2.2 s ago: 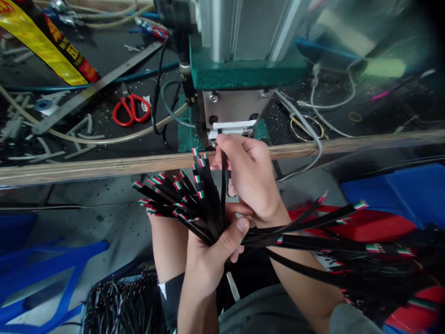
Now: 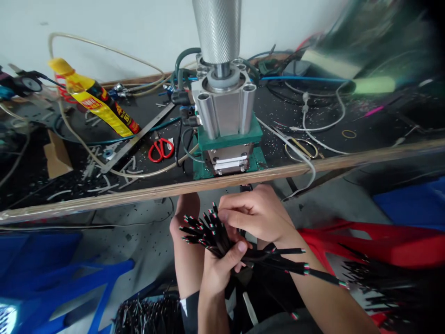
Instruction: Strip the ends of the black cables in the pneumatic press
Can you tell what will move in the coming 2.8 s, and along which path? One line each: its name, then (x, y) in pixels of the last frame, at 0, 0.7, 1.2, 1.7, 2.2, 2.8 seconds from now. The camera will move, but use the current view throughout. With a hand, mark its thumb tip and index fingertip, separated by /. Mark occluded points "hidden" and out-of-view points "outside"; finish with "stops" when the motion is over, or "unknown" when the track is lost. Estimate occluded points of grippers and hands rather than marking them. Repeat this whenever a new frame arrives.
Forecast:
bundle of black cables: (219, 243) (230, 238) (229, 237) (228, 239) (228, 241) (224, 247)
left hand: (245, 241)/(244, 246) (253, 238)/(256, 248) (253, 235)/(256, 246) (252, 237)/(255, 250) (252, 239)/(257, 249) (246, 244)/(250, 250)
right hand: (213, 217)/(228, 232) (221, 173)/(226, 193) (221, 167)/(224, 190) (221, 166)/(224, 189) (221, 166)/(224, 190) (229, 187)/(223, 209)

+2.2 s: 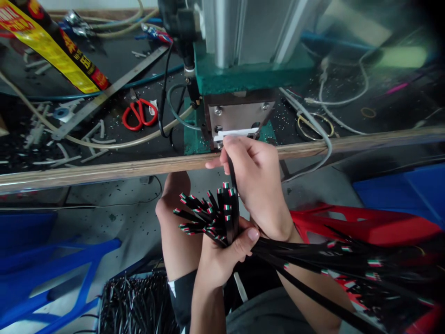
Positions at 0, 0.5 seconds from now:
left hand: (257, 228)/(258, 237) (246, 231)/(247, 235)
right hand: (222, 135)/(226, 166) (237, 161)/(225, 191)

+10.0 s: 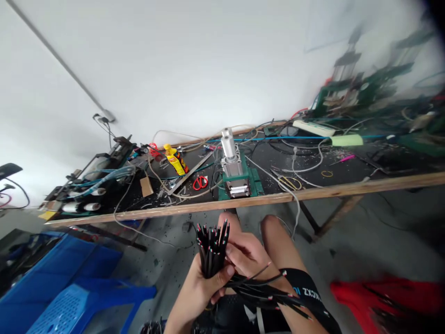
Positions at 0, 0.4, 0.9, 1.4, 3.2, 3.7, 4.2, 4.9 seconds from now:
bundle of black cables: (212, 260) (226, 250) (237, 244) (235, 234) (230, 233) (224, 238) (217, 244) (217, 239)
left hand: (233, 266)/(225, 278) (241, 249)/(236, 272) (247, 241)/(240, 262) (248, 233)/(239, 250) (244, 228)/(239, 241) unknown

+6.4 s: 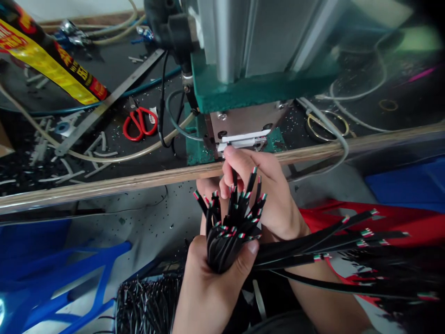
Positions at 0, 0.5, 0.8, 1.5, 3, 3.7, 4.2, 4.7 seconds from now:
bundle of black cables: (225, 243) (222, 247) (218, 249) (210, 270) hidden (217, 254) (208, 254) (213, 251)
left hand: (252, 236)/(245, 257) (250, 236)/(243, 257) (250, 234)/(244, 252) (253, 268)/(236, 260) unknown
right hand: (219, 142)/(230, 184) (218, 140)/(231, 183) (210, 143)/(232, 183) (256, 190)/(254, 239) (218, 144)/(233, 184) (227, 149)/(238, 196) (245, 158)/(235, 203) (235, 162)/(241, 202)

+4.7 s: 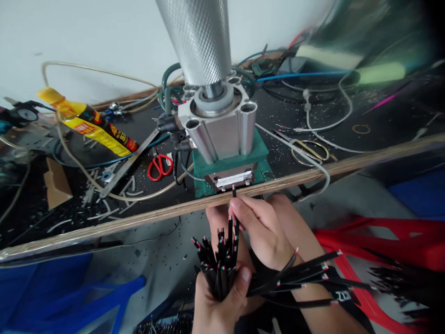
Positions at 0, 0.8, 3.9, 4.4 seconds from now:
bundle of black cables: (221, 275) hidden (211, 262) (214, 277)
right hand: (229, 198)/(238, 228) (216, 183)/(232, 216) unknown

